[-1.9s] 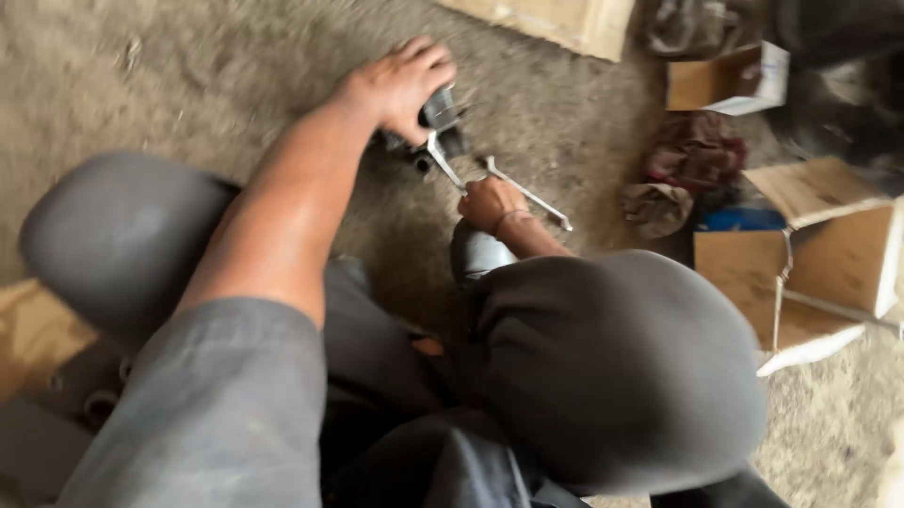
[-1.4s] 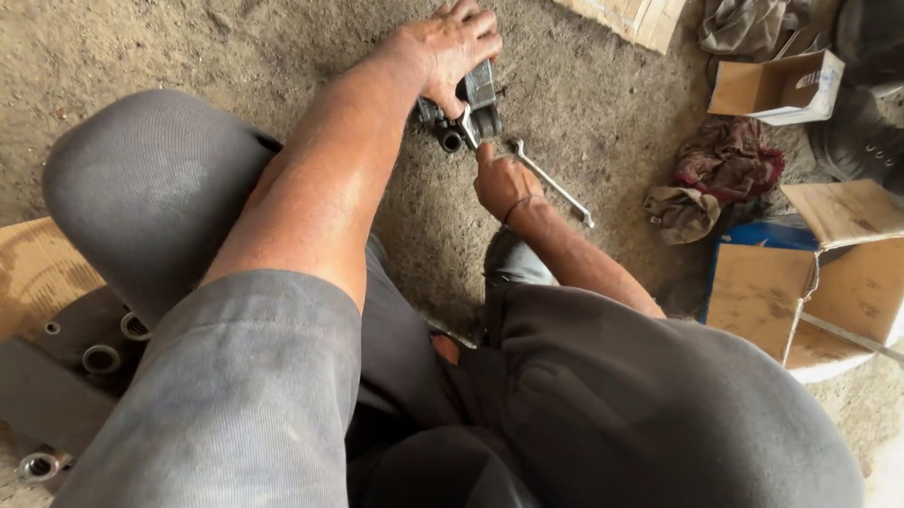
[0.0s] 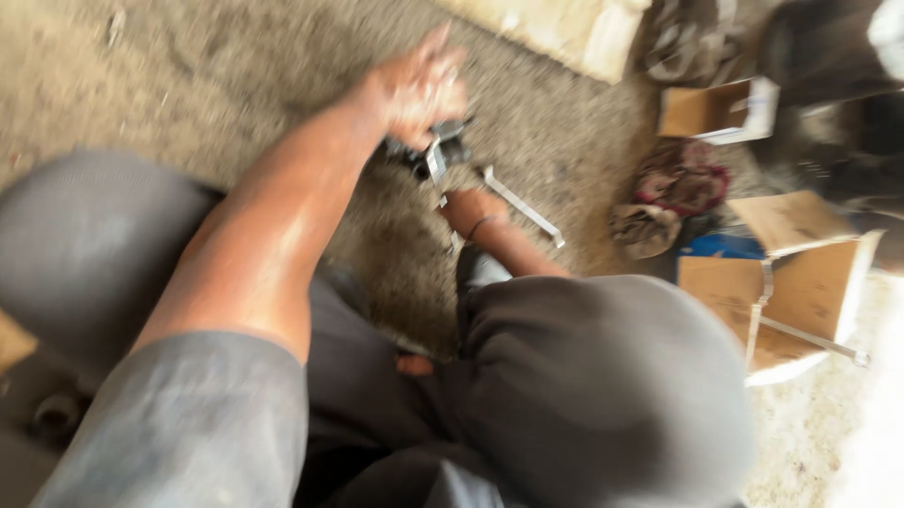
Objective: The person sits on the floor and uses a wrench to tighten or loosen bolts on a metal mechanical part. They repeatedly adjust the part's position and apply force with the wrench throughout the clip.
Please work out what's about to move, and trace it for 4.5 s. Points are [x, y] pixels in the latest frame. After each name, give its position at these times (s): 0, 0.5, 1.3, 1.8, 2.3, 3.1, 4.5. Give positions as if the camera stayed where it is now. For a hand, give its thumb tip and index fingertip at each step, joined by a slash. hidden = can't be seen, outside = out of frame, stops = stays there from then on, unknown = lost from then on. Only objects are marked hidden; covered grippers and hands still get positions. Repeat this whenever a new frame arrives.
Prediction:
dark metal mechanical part: [432, 141] [445, 138] [449, 122] [446, 128] [453, 138] [464, 131] [481, 120]
silver offset ring wrench: [442, 195] [458, 182] [474, 185] stops
silver offset ring wrench: [523, 207] [523, 207] [541, 195] [549, 157] [573, 180] [553, 181] [568, 200]
left hand: [424, 142]/[450, 104] [449, 131]/[477, 109] [443, 137]/[462, 103] [440, 145]/[450, 108] [445, 156]/[462, 114] [453, 148]/[481, 93] [472, 149]/[489, 110]
right hand: [436, 208]/[448, 207] [445, 184]/[460, 189] [526, 176]/[530, 171] [525, 124]/[525, 130] [530, 130]/[529, 123] [509, 131]/[507, 132] [548, 201]/[551, 202]

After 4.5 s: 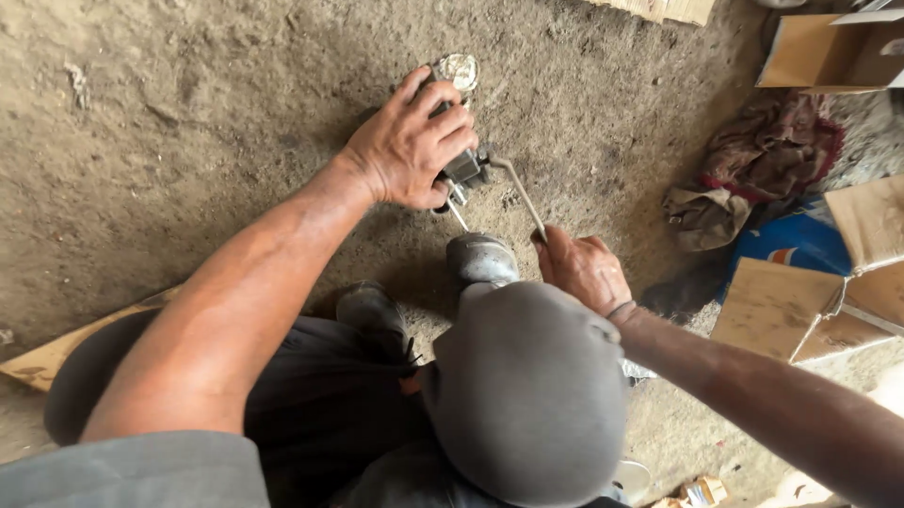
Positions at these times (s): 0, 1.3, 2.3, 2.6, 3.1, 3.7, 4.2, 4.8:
dark metal mechanical part: [452, 152] [447, 154] [451, 151] [454, 157] [450, 152] [447, 153] [453, 171] [447, 165]
silver offset ring wrench: [557, 254] [558, 226] [562, 217] [566, 217] [562, 210] [558, 231] [530, 201] [511, 176]
left hand: [444, 189]/[460, 140] [440, 177]/[454, 105] [438, 179]/[464, 113] [437, 182]/[469, 103] [440, 181]/[462, 112] [435, 189]/[454, 140] [470, 214]/[481, 153] [450, 149]/[449, 126]
right hand: [535, 248]/[543, 244] [516, 161]/[512, 153] [501, 155]/[504, 153] [500, 160]/[502, 144] [543, 219]/[557, 189] [542, 241]/[558, 241] [520, 206]/[517, 182] [475, 224]/[488, 213]

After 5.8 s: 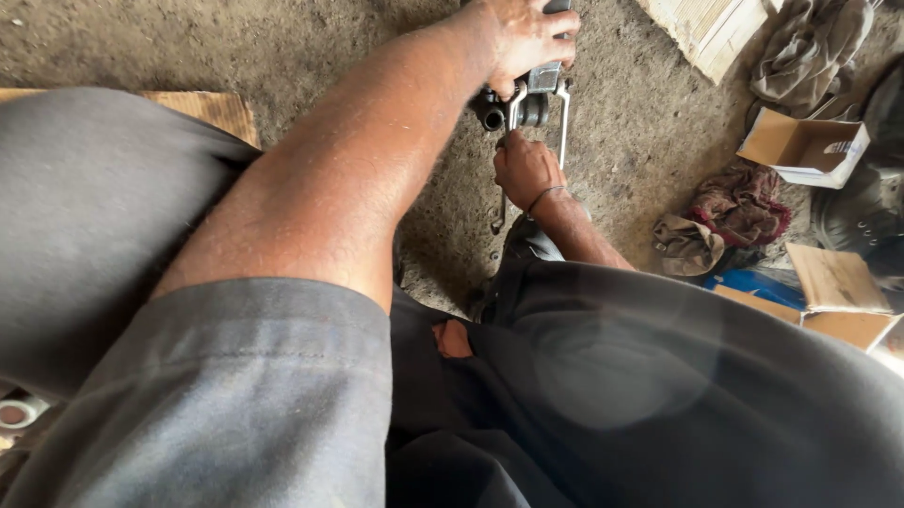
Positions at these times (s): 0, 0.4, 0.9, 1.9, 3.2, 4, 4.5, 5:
dark metal mechanical part: [528, 79] [528, 89] [521, 91] [524, 87] [534, 81] [538, 91] [535, 100] [549, 88]
silver offset ring wrench: [562, 148] [562, 148] [562, 148] [570, 164] [610, 179] [608, 189] [597, 194] [586, 188]
left hand: [494, 86]/[559, 50] [505, 88]/[559, 55] [499, 83]/[536, 58] [513, 88]/[566, 65] [525, 109]/[570, 80] [521, 116]/[568, 84] [517, 120]/[563, 88] [528, 109]/[574, 85]
right hand: [503, 147]/[506, 156] [492, 155]/[496, 174] [489, 157]/[504, 165] [564, 120]/[581, 86] [585, 107]/[575, 102] [591, 112]/[586, 93] [581, 120]/[575, 103] [577, 185]/[594, 163]

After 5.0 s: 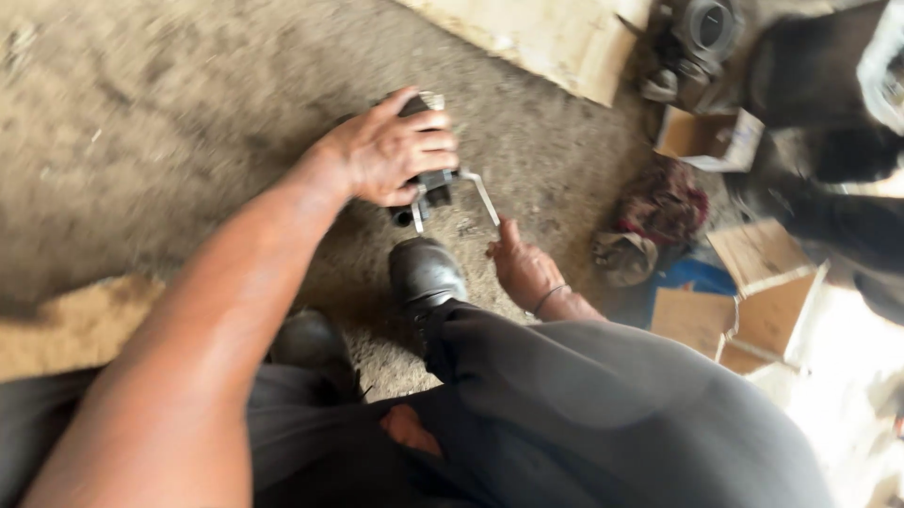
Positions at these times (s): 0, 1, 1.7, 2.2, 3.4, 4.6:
dark metal mechanical part: [427, 169] [432, 179] [439, 177] [447, 169] [439, 186] [430, 176]
silver offset ring wrench: [503, 234] [495, 260] [502, 261] [492, 241] [520, 253] [489, 258]
left hand: [413, 194]/[449, 159] [420, 223]/[443, 181] [430, 218]/[452, 177] [443, 215]/[465, 180] [422, 209]/[453, 163] [408, 196]/[443, 163]
right hand: [488, 241]/[499, 214] [484, 265]/[490, 239] [492, 261]/[498, 232] [484, 251]/[492, 213] [486, 201]/[479, 181] [461, 207]/[468, 207]

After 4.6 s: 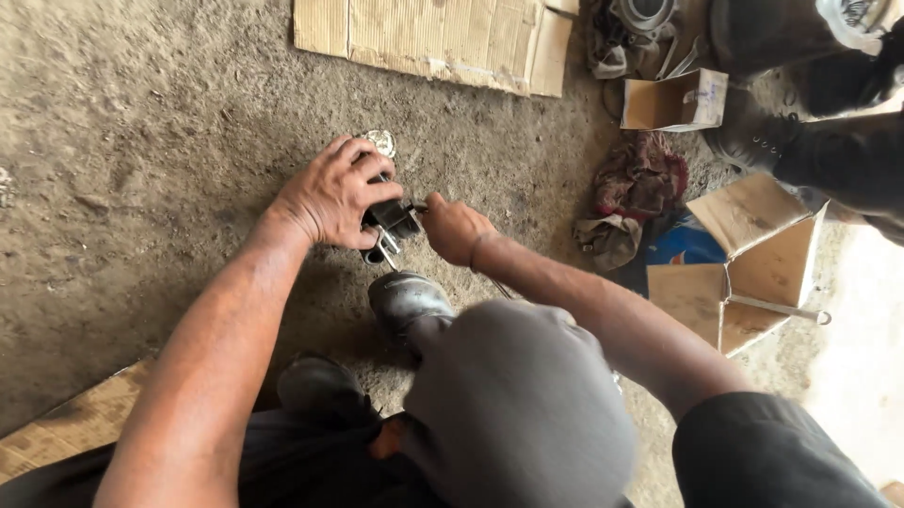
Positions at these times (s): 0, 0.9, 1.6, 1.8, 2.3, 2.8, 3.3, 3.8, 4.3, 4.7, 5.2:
dark metal mechanical part: [384, 209] [389, 209] [367, 191] [364, 191] [383, 212] [387, 216] [388, 217] [381, 205] [376, 216] [388, 216] [387, 215]
silver offset ring wrench: [469, 260] [488, 257] [468, 265] [449, 246] [458, 236] [496, 246] [479, 249] [482, 255] [451, 251] [453, 242] [487, 243]
left hand: [371, 233]/[393, 192] [382, 220]/[391, 185] [375, 238]/[397, 201] [379, 236]/[397, 200] [375, 236]/[397, 196] [378, 233]/[401, 192] [380, 235]/[402, 198] [382, 238]/[397, 199] [385, 245]/[403, 202] [379, 235]/[399, 194] [379, 234]/[398, 186]
right hand: [428, 222]/[436, 218] [473, 264]/[487, 248] [469, 275]/[465, 252] [442, 250]/[439, 221] [443, 209]/[434, 181] [440, 218]/[425, 195] [453, 241]/[449, 204] [477, 268]/[483, 264] [443, 254]/[442, 225] [436, 230]/[430, 195] [436, 232]/[429, 198]

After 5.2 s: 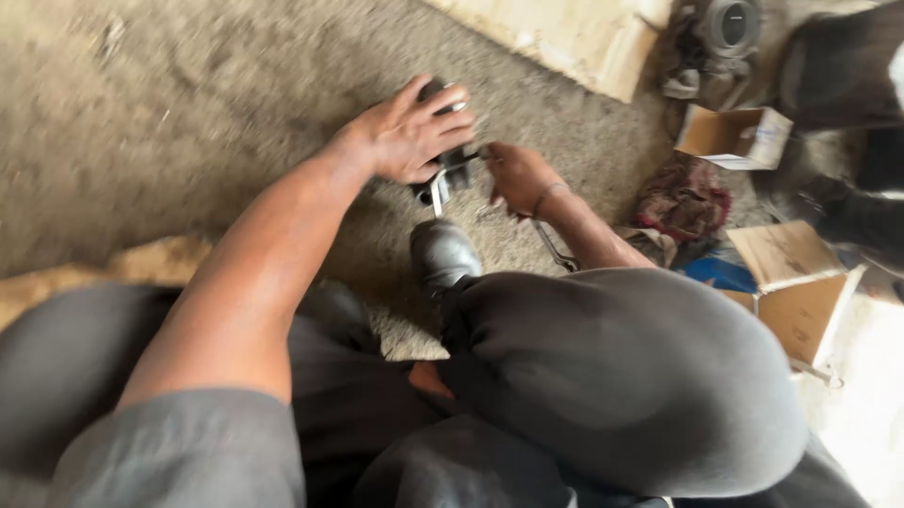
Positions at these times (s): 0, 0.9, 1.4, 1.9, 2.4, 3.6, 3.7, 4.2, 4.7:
dark metal mechanical part: [444, 155] [444, 119] [440, 137] [444, 149] [448, 143] [436, 132] [438, 128] [446, 143] [446, 145]
silver offset ring wrench: [531, 214] [520, 211] [495, 190] [525, 215] [539, 202] [489, 205] [488, 199] [529, 200] [540, 201]
right hand: [485, 188]/[485, 156] [504, 212]/[512, 209] [479, 186]/[493, 146] [505, 157]/[502, 141] [491, 149]/[486, 145] [476, 206]/[483, 176] [474, 213]/[484, 180] [517, 149]/[515, 132] [489, 158]/[486, 149]

